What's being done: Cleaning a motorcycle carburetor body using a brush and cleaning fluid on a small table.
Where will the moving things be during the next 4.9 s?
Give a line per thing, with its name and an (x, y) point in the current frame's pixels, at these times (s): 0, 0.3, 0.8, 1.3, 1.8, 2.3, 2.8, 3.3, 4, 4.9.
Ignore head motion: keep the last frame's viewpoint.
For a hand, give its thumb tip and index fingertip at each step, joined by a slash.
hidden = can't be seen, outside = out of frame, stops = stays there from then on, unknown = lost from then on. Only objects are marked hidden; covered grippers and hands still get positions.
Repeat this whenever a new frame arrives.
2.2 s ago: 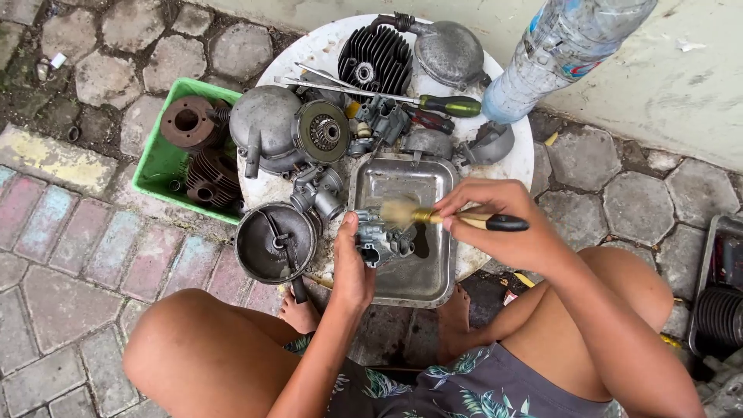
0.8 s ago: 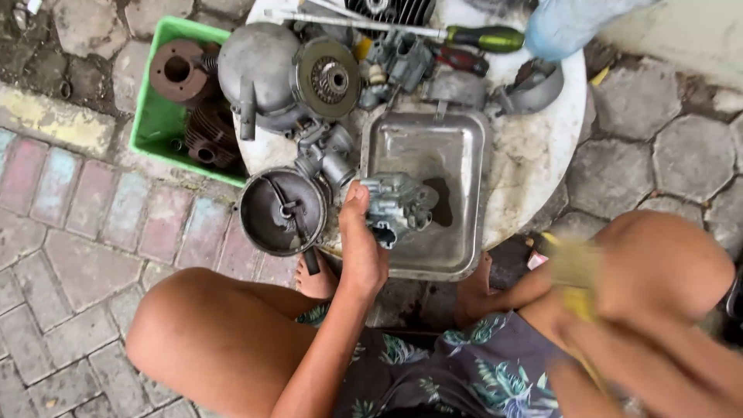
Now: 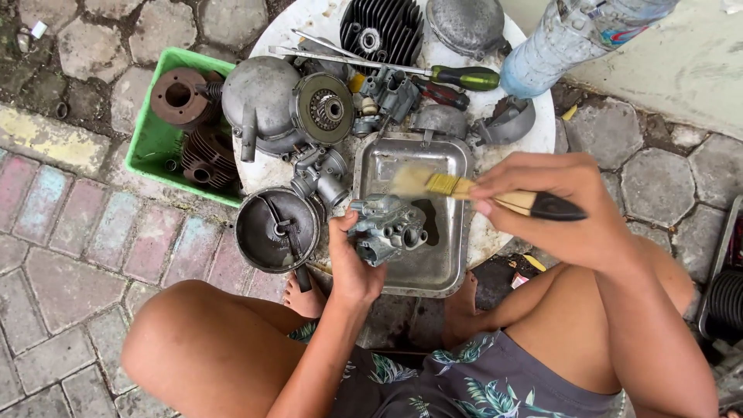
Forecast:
grey metal carburetor body: (387, 229) (391, 220) (387, 204) (382, 179) (393, 198) (379, 184) (383, 170) (388, 164) (406, 180) (425, 186)
wooden paintbrush with black tip: (482, 193) (483, 176) (495, 180) (535, 135) (479, 155) (499, 157) (496, 154) (506, 160) (507, 180) (519, 147)
left hand: (355, 214)/(365, 204) (362, 212)/(372, 199) (372, 192)/(378, 189) (336, 150)/(363, 160) (409, 168)/(389, 176) (367, 140)/(373, 172) (406, 169)/(393, 173) (412, 192)/(380, 155) (404, 201)/(400, 167) (410, 212)/(412, 184)
right hand: (475, 207)/(471, 199) (477, 181)/(473, 178) (494, 184)/(491, 192) (537, 133)/(517, 146) (484, 145)/(470, 147) (498, 149)/(489, 151) (508, 141)/(490, 146) (500, 153)/(493, 161) (507, 191)/(492, 184) (535, 133)/(497, 150)

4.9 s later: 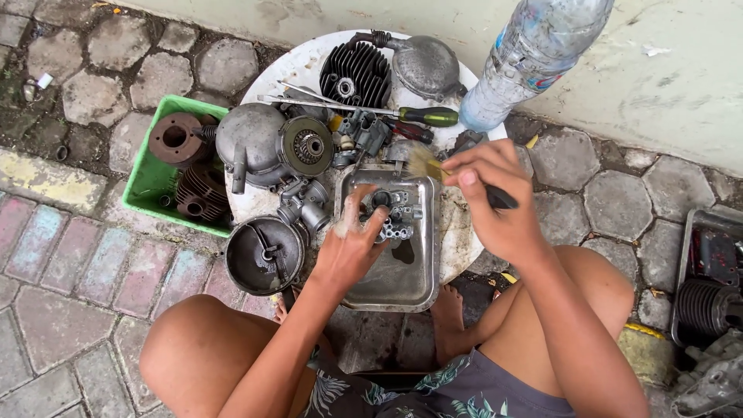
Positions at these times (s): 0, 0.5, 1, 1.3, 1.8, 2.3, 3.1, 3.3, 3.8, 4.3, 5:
grey metal carburetor body: (395, 215) (392, 220) (386, 201) (368, 205) (351, 206) (362, 211) (355, 226) (351, 219) (346, 210) (340, 198) (335, 203)
wooden paintbrush with black tip: (457, 180) (423, 202) (411, 242) (410, 230) (478, 165) (401, 230) (419, 229) (420, 231) (422, 229) (408, 257) (397, 261)
left hand: (383, 238)/(382, 213) (374, 234)/(378, 210) (366, 193)/(366, 168) (323, 175)/(357, 165) (315, 174)/(343, 181) (333, 187)/(352, 194) (322, 187)/(350, 201) (326, 183)/(354, 199) (314, 183)/(348, 190) (300, 182)/(333, 182) (290, 180)/(326, 185)
right hand: (466, 169)/(443, 183) (387, 205)/(389, 200) (402, 175)/(398, 198) (389, 189)/(377, 198) (544, 151)/(471, 158) (405, 230)/(389, 230) (421, 230)/(405, 233) (422, 237)/(408, 239) (424, 226)/(406, 228) (404, 258)/(393, 261) (398, 266)/(394, 277)

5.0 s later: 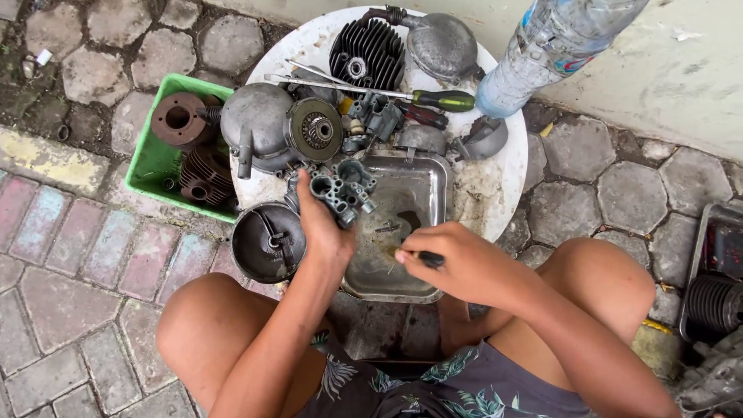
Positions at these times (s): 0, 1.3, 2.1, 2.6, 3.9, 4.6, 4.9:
grey metal carburetor body: (344, 192) (351, 201) (355, 201) (348, 197) (353, 200) stops
wooden paintbrush with black tip: (409, 254) (409, 260) (399, 267) (391, 259) (386, 263) (393, 268) (390, 261)
left hand: (297, 167)/(334, 173) (317, 180)/(347, 184) (325, 183)/(355, 183) (312, 181)/(342, 184) (317, 181)/(325, 182) (318, 182)/(321, 188) (319, 182)/(325, 189)
right hand: (409, 259)/(405, 271) (405, 265)/(396, 267) (392, 271)/(403, 283) (385, 269)/(387, 272) (378, 271)/(383, 273) (384, 276)/(381, 266) (383, 268)/(382, 265)

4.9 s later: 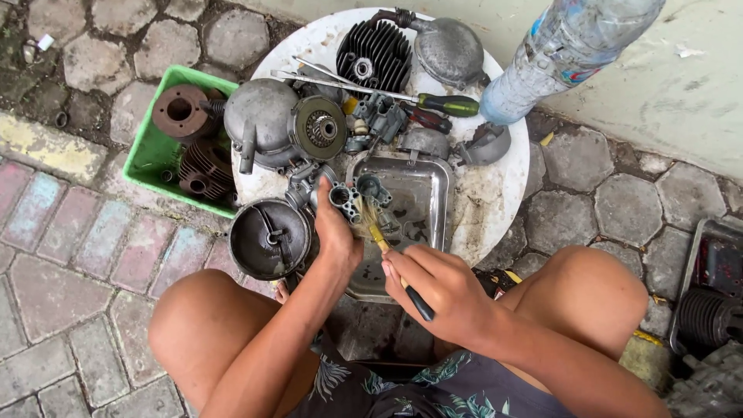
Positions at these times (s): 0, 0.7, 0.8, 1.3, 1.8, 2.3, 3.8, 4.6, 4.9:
grey metal carburetor body: (359, 199) (360, 202) (362, 202) (361, 203) (360, 202) (376, 202) stops
wooden paintbrush with black tip: (395, 262) (405, 254) (397, 256) (397, 256) (397, 262) (425, 261) (447, 223) (431, 219) (429, 224)
left hand: (324, 179)/(329, 187) (331, 182)/(356, 189) (330, 180)/(357, 182) (331, 186)/(343, 190) (329, 186)/(354, 187) (341, 183)/(378, 183) (356, 179)/(335, 203) stops
right hand: (387, 269)/(386, 266) (401, 263)/(395, 249) (390, 266)/(383, 257) (389, 265)/(382, 253) (389, 273)/(385, 256) (417, 264)/(411, 266) (431, 223)/(416, 217) (424, 222)/(411, 221) (423, 224)/(407, 224)

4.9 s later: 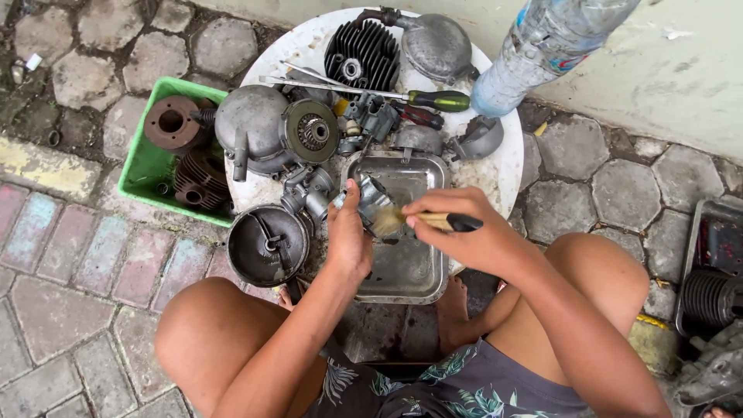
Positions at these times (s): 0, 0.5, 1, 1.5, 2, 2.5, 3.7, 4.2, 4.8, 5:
grey metal carburetor body: (369, 202) (376, 207) (385, 205) (378, 203) (397, 215) (391, 220) (396, 215) (397, 220) (401, 233) (396, 233)
wooden paintbrush with black tip: (425, 219) (446, 209) (449, 201) (427, 221) (465, 199) (485, 173) (469, 220) (491, 202) (491, 197) (510, 221)
left hand: (353, 177)/(332, 207) (353, 182)/(334, 211) (358, 184)/(341, 207) (358, 180)/(337, 207) (373, 177)/(387, 189) (367, 182)/(379, 200) (417, 236)/(390, 193) (422, 232)/(391, 192) (429, 245)/(389, 211) (422, 245)/(388, 211)
right hand: (419, 220)/(403, 221) (430, 210)/(416, 208) (430, 200)/(416, 196) (423, 231)/(407, 230) (449, 197)/(436, 192) (467, 170)/(458, 164) (451, 217)/(441, 218) (469, 201)/(460, 197) (465, 196)/(456, 196) (481, 222)/(475, 231)

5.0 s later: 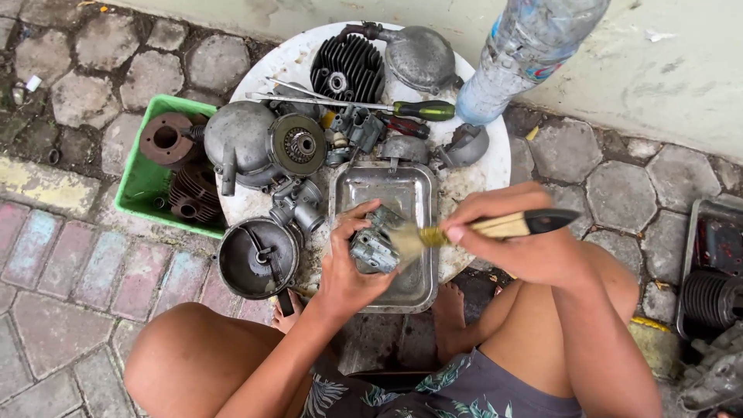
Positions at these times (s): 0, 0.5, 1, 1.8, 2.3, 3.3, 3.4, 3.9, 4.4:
grey metal carburetor body: (376, 243) (374, 238) (380, 241) (336, 224) (336, 213) (336, 197) (337, 199) (346, 201) (356, 217)
wooden paintbrush with black tip: (478, 230) (461, 246) (485, 216) (465, 214) (450, 220) (416, 262) (433, 238) (467, 198) (421, 234)
left hand: (403, 254)/(365, 222) (402, 245)/(363, 219) (402, 241)/(371, 224) (299, 187)/(347, 203) (297, 186)/(356, 194) (288, 184)/(345, 193) (282, 174)/(342, 184) (297, 176)/(348, 178) (303, 186)/(358, 193)
right hand: (451, 232)/(444, 241) (436, 250)/(428, 255) (459, 213)/(448, 210) (446, 207)/(436, 204) (430, 214)/(420, 210) (401, 264)/(392, 265) (422, 237)/(412, 236) (458, 190)/(452, 183) (409, 227)/(392, 218)

